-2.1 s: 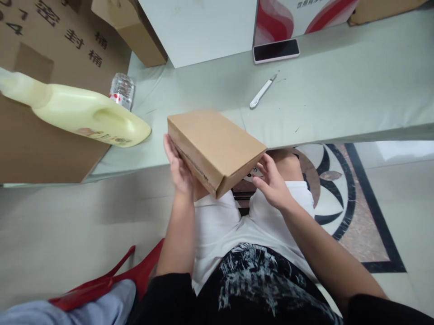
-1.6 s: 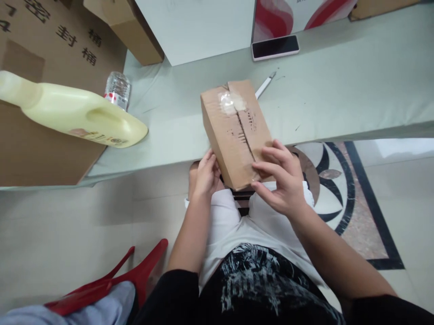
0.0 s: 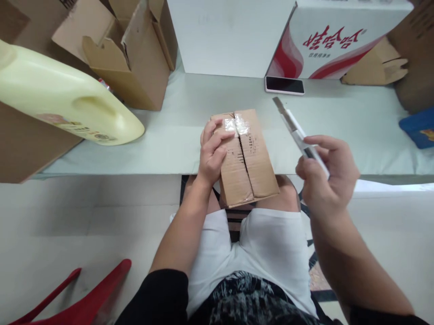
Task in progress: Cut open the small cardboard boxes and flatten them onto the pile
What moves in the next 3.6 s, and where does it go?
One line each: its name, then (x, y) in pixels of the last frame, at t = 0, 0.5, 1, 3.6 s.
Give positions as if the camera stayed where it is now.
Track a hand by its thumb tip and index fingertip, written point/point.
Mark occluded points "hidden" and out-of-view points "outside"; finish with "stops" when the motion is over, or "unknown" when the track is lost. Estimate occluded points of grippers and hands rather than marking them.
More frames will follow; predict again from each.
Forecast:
small brown cardboard box: (245, 157) (239, 158) (239, 159) (239, 150)
white utility knife: (302, 140) (248, 149) (250, 151) (287, 148)
right hand: (306, 163)/(296, 139) (255, 169)/(247, 146) (256, 168)/(245, 149) (252, 188)/(285, 161)

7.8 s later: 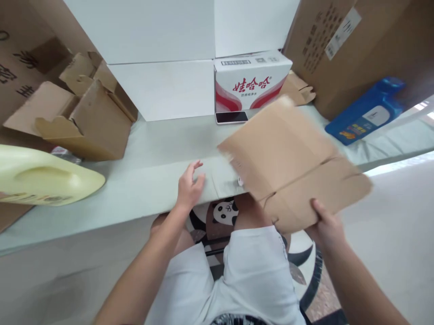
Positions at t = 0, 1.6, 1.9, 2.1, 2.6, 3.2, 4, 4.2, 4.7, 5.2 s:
small brown cardboard box: (293, 164) (303, 85) (304, 87) (302, 88) (296, 91) (299, 94) stops
white utility knife: (239, 180) (239, 180) (239, 180) (239, 180) (239, 180) (239, 180) (239, 180) (239, 180) (246, 152) (256, 150)
small brown cardboard box: (85, 125) (85, 125) (85, 125) (85, 125) (85, 125) (85, 125) (118, 135) (174, 150) (199, 155) (210, 153)
left hand: (204, 173)/(204, 165) (208, 186)/(208, 176) (208, 186)/(209, 176) (208, 186)/(209, 176) (211, 189)/(211, 178) (200, 180)/(204, 176) (114, 150)/(121, 145) (142, 165)/(154, 163) (180, 177)/(178, 161) (197, 164)/(196, 155)
right hand: (308, 198)/(311, 193) (295, 101)/(284, 108) (288, 110)/(298, 101) unknown

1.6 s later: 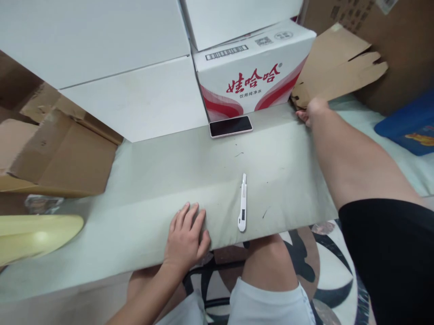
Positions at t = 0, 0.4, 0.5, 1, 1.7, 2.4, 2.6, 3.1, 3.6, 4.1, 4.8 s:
small brown cardboard box: (337, 67) (338, 69) (335, 71) (324, 77) (330, 81) stops
white utility knife: (243, 204) (243, 204) (243, 204) (243, 204) (243, 204) (243, 204) (243, 204) (249, 183) (258, 210) (259, 177) (260, 181)
small brown cardboard box: (61, 158) (61, 158) (61, 158) (61, 158) (61, 158) (94, 169) (158, 181) (188, 186) (202, 182) (199, 171) (185, 168)
left hand: (201, 228)/(203, 211) (202, 228)/(203, 211) (202, 228)/(203, 211) (207, 230)/(207, 213) (191, 221)/(198, 212) (56, 214)/(76, 197) (76, 249)/(107, 230) (139, 256)/(137, 230) (165, 231)/(169, 209) (164, 173)/(133, 143) (163, 229)/(147, 192)
right hand: (323, 92)/(305, 101) (311, 106)/(328, 91) unknown

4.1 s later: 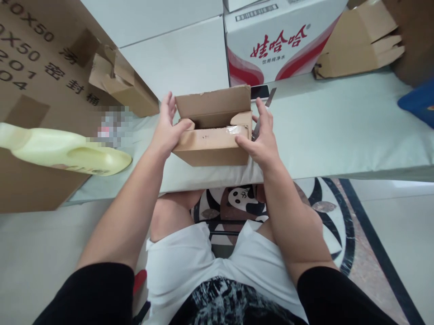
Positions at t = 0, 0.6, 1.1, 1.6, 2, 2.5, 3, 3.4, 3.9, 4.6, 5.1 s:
white utility knife: (261, 122) (263, 135) (231, 136) (245, 145) (347, 95) (261, 137) (272, 128) (264, 135) (259, 138) (251, 145) (250, 148)
small brown cardboard box: (214, 133) (203, 128) (185, 125) (216, 149) (244, 152) (254, 161) (255, 160) (253, 160) (252, 160) (251, 161) (249, 162)
left hand: (188, 120)/(168, 92) (186, 156)/(176, 132) (170, 146)/(185, 146) (198, 146)/(191, 134) (227, 144)/(219, 120) (237, 148)/(229, 122) (227, 150)/(229, 130) (220, 150)/(229, 135) (220, 151)/(228, 136) stops
right hand: (234, 135)/(254, 98) (253, 125)/(248, 118) (217, 147)/(206, 135) (235, 157)/(225, 154) (294, 123)/(308, 83) (239, 137)/(239, 126) (239, 122)/(238, 124) (240, 132)/(233, 133) (240, 137)/(242, 130) (238, 142)/(238, 135) (238, 147)/(238, 140)

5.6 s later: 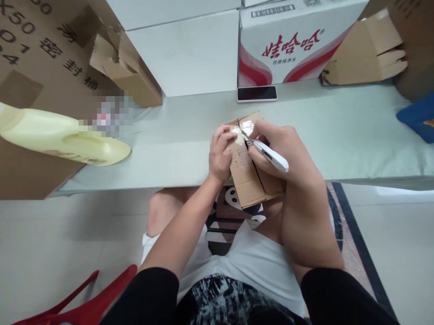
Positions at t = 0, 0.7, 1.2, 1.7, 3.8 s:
white utility knife: (267, 153) (304, 135) (268, 137) (244, 140) (244, 140)
small brown cardboard box: (254, 162) (254, 162) (229, 161) (210, 161) (202, 160)
right hand: (252, 150)/(256, 144) (268, 147)/(272, 153) (262, 138)/(262, 123) (245, 159)/(237, 158) (250, 145)/(245, 130)

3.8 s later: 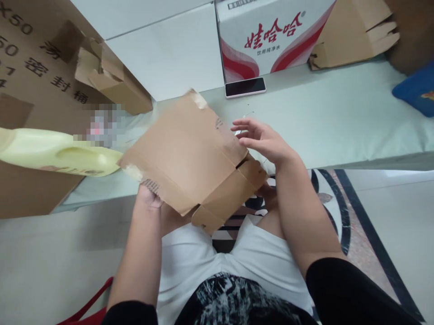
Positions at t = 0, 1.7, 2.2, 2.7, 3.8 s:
small brown cardboard box: (193, 161) outside outside (356, 27) (274, 39)
left hand: (150, 164)/(157, 162) (204, 170)/(204, 167) (203, 170)/(202, 165) (202, 170)/(202, 164) (149, 138)/(161, 146)
right hand: (237, 141)/(232, 126) (398, 22)/(397, 50) outside (339, 57)/(336, 55) (179, 120)/(176, 116)

